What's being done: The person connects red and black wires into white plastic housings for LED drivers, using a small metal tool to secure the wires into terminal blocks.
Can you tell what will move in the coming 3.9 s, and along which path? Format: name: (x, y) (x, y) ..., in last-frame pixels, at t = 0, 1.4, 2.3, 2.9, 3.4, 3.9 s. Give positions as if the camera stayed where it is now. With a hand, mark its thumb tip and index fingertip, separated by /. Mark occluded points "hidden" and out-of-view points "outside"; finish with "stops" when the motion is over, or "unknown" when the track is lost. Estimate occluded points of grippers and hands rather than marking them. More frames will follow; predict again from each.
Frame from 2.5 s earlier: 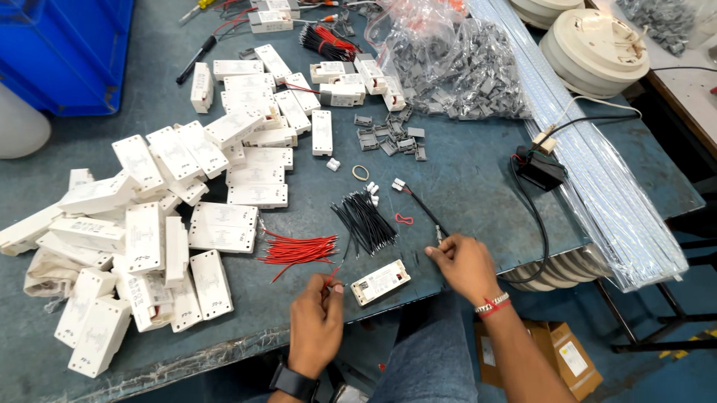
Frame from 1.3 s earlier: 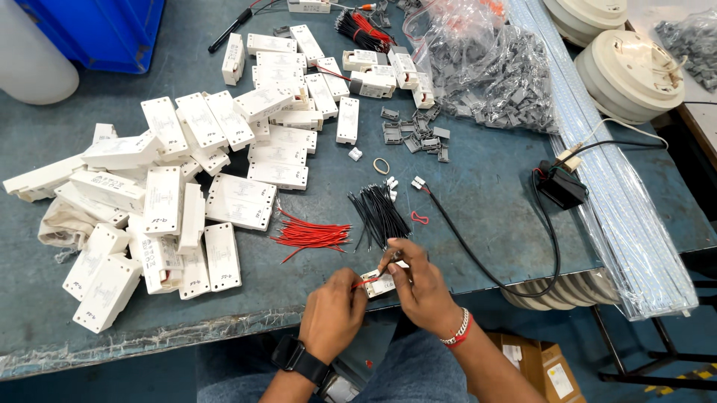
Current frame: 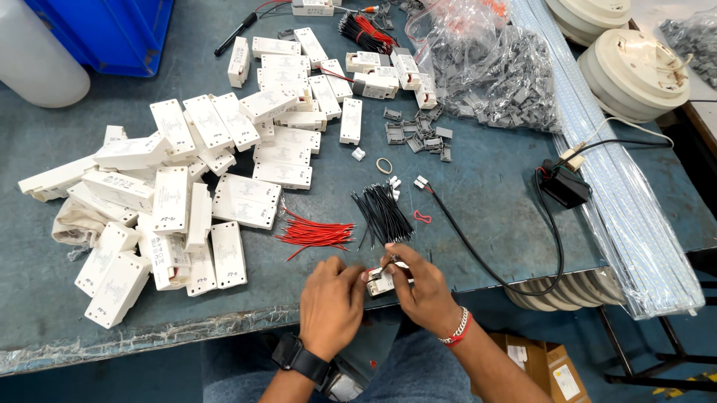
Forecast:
white LED driver housing: (381, 281) (396, 278) (364, 272) (358, 270) (355, 274) (354, 277)
thin metal tool: (389, 264) (418, 242) (437, 216) stops
red and black wire pair: (369, 272) (374, 279) (337, 269) (339, 271) hidden hidden
grey plastic end cap: hidden hidden (470, 165) (374, 252) (344, 278) (343, 281)
left hand: (366, 274)/(363, 274) (369, 282)/(362, 282) (331, 275)/(333, 273) stops
right hand: (392, 268)/(391, 244) (415, 248)/(423, 216) (461, 176)/(470, 160) (382, 270)/(376, 257) (351, 293)/(343, 267) (349, 293)/(339, 268)

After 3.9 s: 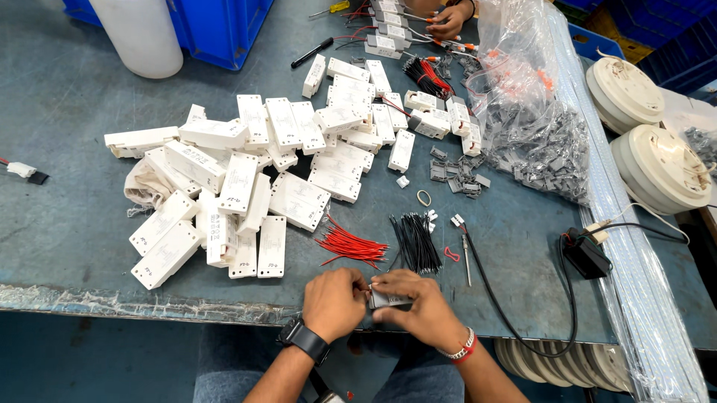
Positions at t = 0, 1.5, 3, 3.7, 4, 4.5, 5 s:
white LED driver housing: (390, 298) (425, 366) (437, 152) stops
white LED driver housing: (401, 151) (401, 151) (405, 141) (399, 307) (397, 296) (397, 291) (398, 297)
red and black wire pair: hidden (432, 318) hidden hidden hidden hidden (467, 147)
grey plastic end cap: (380, 299) (411, 383) (453, 148) stops
left hand: (360, 293)/(362, 291) (466, 358)/(438, 310) (310, 272)/(301, 253) (395, 322)/(389, 274) (390, 304)/(388, 280) (389, 309)/(377, 273) (381, 311)/(379, 278)
right hand: (379, 313)/(374, 286) (470, 368)/(421, 337) (382, 170)/(388, 153) (415, 311)/(415, 296) (404, 334)/(400, 322) (434, 278)/(431, 274) (407, 253)/(415, 258)

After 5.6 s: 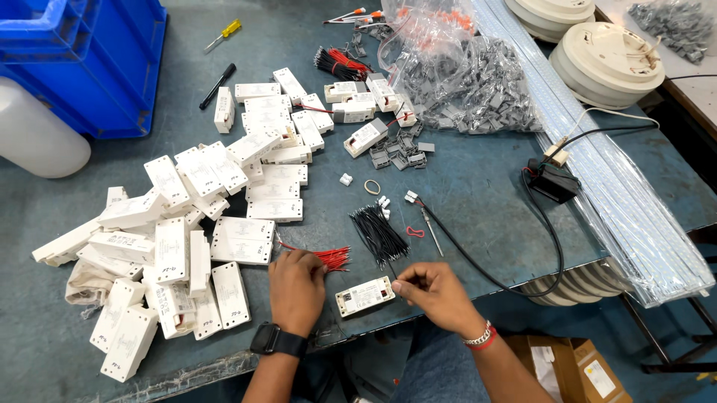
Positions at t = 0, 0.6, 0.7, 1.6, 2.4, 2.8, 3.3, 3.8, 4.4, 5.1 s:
white LED driver housing: (365, 296) (365, 296) (365, 296) (361, 297) (343, 306) stops
thin metal tool: (432, 233) (432, 233) (432, 233) (390, 272) (344, 291) (338, 296) (345, 290) (340, 292) hidden hidden
short red wire: hidden (317, 275) (314, 283) (332, 297) (335, 299) hidden hidden hidden hidden hidden
short black wire: (393, 270) (335, 303) (334, 303) (328, 303) hidden hidden (323, 305) (336, 299) hidden hidden
left hand: (323, 266)/(321, 265) (325, 282)/(324, 280) (316, 290)/(316, 285) (329, 304)/(326, 302) (334, 303)/(328, 302) (337, 302)/(334, 302) (320, 300)/(324, 287) (327, 307)/(332, 303) (332, 305)/(335, 301) (339, 298)/(333, 292)
right hand: (395, 286)/(396, 289) (355, 310)/(357, 306) (390, 273)/(391, 270) (383, 281)/(394, 233) (347, 296)/(332, 269) (354, 298)/(329, 274) (350, 294)/(333, 263) (350, 296)/(329, 267) (347, 295)/(329, 264) (351, 293)/(335, 264)

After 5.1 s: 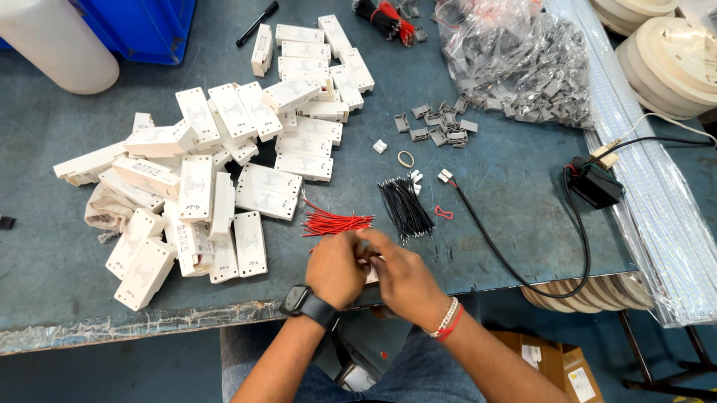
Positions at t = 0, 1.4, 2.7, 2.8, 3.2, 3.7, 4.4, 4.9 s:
white LED driver housing: (371, 272) (378, 256) (371, 265) (371, 265) (364, 268) (390, 263) (402, 328) (381, 298)
short red wire: hidden (352, 261) hidden hidden hidden (379, 260) (392, 311) (367, 264)
short black wire: hidden hidden hidden hidden hidden hidden (383, 321) (362, 274)
grey plastic end cap: hidden (443, 146) (359, 267) (359, 268) (356, 271) (392, 272) (407, 345) (412, 217)
left hand: (362, 264)/(357, 256) (353, 265)/(348, 258) (347, 269)/(338, 249) (346, 269)/(338, 249) (344, 267)/(337, 249) (352, 270)/(343, 246) (451, 373)/(404, 281) (396, 287)/(382, 259)
right hand: (378, 261)/(368, 228) (441, 154)/(444, 149) (363, 288)/(348, 258) (363, 288)/(346, 258) (360, 290)/(347, 264) (373, 296)/(373, 258) (429, 350)/(393, 307) (405, 310)/(377, 278)

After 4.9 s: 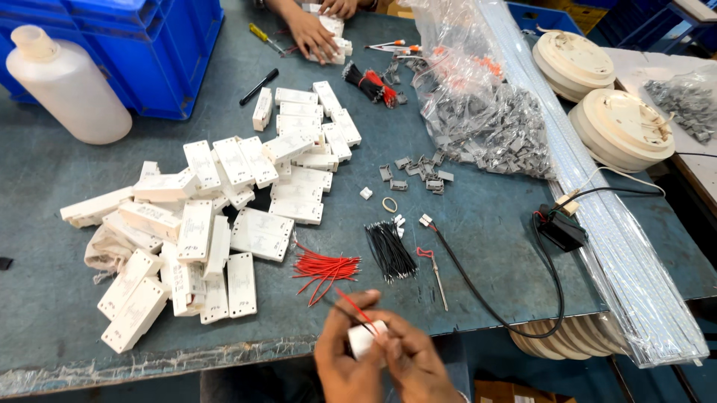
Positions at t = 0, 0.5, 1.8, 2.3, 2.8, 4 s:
white LED driver housing: (367, 339) (402, 222) (375, 130) stops
white LED driver housing: (296, 209) (296, 209) (359, 254) (376, 308) (368, 307) (353, 309)
short red wire: (354, 307) (386, 180) (396, 114) stops
grey plastic end cap: (393, 260) (395, 195) hidden hidden hidden hidden
left hand: (380, 325)/(367, 300) (327, 302)/(314, 284) (331, 305)/(311, 282) (374, 339)/(358, 300) (363, 317)/(353, 285) (330, 279)/(331, 279)
right hand: (388, 348)/(363, 319) (411, 220)/(396, 222) (388, 238)/(376, 244) (395, 325)/(383, 316) (415, 281)/(417, 272) (359, 305)/(363, 304)

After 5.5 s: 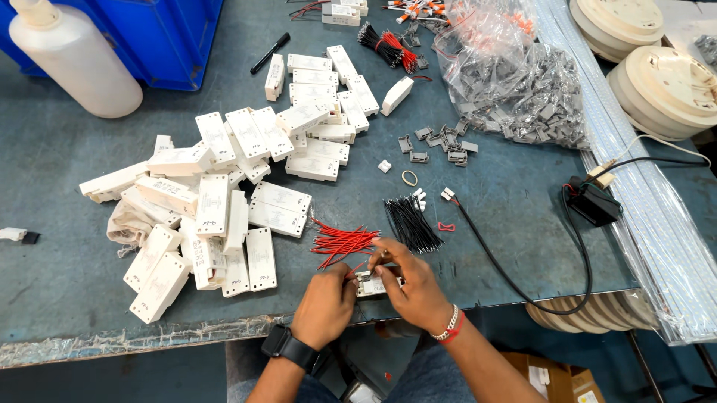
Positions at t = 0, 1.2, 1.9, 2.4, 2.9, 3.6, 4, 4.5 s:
thin metal tool: (374, 266) (376, 268) (372, 269) (460, 251) stops
grey plastic end cap: hidden hidden hidden (461, 155) (461, 151) (408, 243) (374, 282) (355, 286)
left hand: (354, 279)/(348, 281) (347, 277)/(351, 269) (353, 292)/(354, 281) (356, 279)/(356, 277) (349, 277)/(355, 273) (348, 280)/(349, 266) stops
right hand: (382, 270)/(377, 239) (378, 273)/(373, 251) (376, 273)/(369, 253) (452, 256)/(459, 218) (452, 161)/(471, 149) (413, 256)/(399, 231) (374, 299)/(357, 261) (362, 299)/(354, 271)

